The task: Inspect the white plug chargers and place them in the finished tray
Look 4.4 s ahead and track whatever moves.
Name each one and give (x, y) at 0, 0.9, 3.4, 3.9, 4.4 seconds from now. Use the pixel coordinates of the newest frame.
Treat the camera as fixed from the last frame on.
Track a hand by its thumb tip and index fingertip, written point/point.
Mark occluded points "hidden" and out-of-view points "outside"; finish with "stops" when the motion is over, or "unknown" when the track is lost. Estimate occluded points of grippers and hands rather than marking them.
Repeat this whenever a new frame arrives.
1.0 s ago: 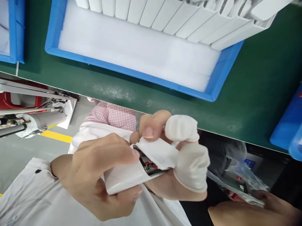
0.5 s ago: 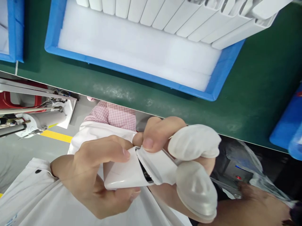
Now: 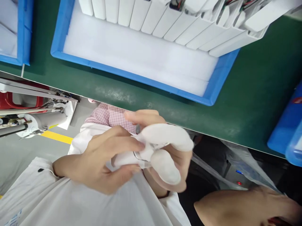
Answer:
white plug charger: (134, 157) (120, 98) (150, 106) (154, 145) (154, 146)
left hand: (138, 168)/(142, 150) (120, 101)/(125, 88) (143, 99)/(145, 97) unknown

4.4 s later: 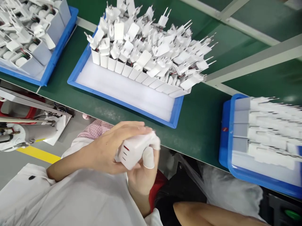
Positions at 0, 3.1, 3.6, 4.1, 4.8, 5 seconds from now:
white plug charger: (182, 90) (182, 90) (182, 90) (175, 93) (178, 112) (127, 144)
right hand: (141, 144)/(134, 134) outside outside (173, 94)/(174, 96) (176, 118)/(178, 111) (135, 155)/(135, 139)

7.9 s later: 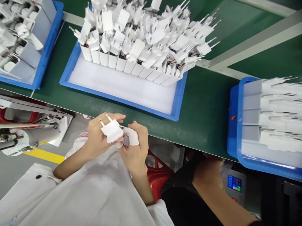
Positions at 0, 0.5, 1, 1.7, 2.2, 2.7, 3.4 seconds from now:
white plug charger: (115, 133) (133, 125) (124, 117) (123, 119) (121, 119) (121, 120) (124, 122)
left hand: (121, 137)/(125, 118) (126, 130)/(129, 121) (123, 121)/(123, 116) (116, 118)/(123, 114) (116, 111)/(123, 111) (118, 117)/(123, 117) (120, 119)/(122, 118)
right hand: (117, 133)/(120, 129) (128, 126)/(134, 116) (123, 122)/(127, 117) (125, 122)/(125, 119) (123, 126)/(122, 117) (121, 125)/(120, 114) (129, 121)/(128, 118)

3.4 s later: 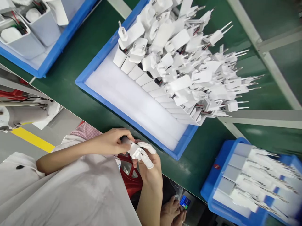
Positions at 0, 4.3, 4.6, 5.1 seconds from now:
white plug charger: (134, 150) outside hidden hidden
white plug charger: (192, 119) hidden (201, 119) (205, 120)
left hand: (131, 148)/(133, 144) (144, 148)/(141, 140) (136, 145)/(139, 143) (132, 142)/(136, 142)
right hand: (140, 151)/(137, 145) outside (185, 122)/(191, 124) (213, 115)/(210, 121)

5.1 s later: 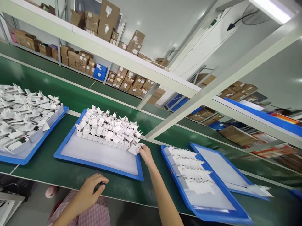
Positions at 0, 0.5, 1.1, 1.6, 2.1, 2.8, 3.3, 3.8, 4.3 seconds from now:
white plug charger: (134, 149) (98, 205) (105, 213) (103, 214) (102, 209) (103, 204) (102, 205) (104, 212) (106, 194)
left hand: (104, 183)/(109, 184) (103, 199)/(107, 187) (103, 208)/(110, 191) (102, 208)/(109, 192) (105, 204)/(109, 192) (104, 202)/(108, 191) (103, 201)/(106, 191) (103, 204)/(108, 192) (98, 193)/(103, 185)
right hand: (136, 145)/(137, 149) (107, 204)/(106, 189) (112, 207)/(108, 195) (109, 206)/(107, 195) (110, 202)/(108, 194) (108, 198)/(109, 188) (106, 201)/(106, 189) (107, 208)/(111, 191) (102, 209)/(116, 186)

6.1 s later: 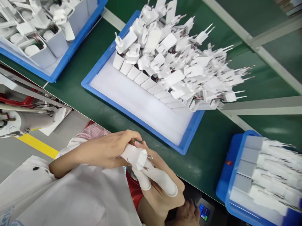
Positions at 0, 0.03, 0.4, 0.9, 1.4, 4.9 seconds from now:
white plug charger: (135, 156) (135, 155) (124, 137) (126, 137) (124, 136) outside
left hand: (131, 159)/(140, 144) (130, 158)/(140, 143) (122, 140)/(128, 133) (123, 130)/(129, 129) (122, 129)/(130, 128) (129, 131)/(127, 127)
right hand: (133, 163)/(139, 148) (133, 163)/(139, 148) (128, 142)/(131, 129) (132, 140)/(131, 134) (130, 136)/(131, 134) outside

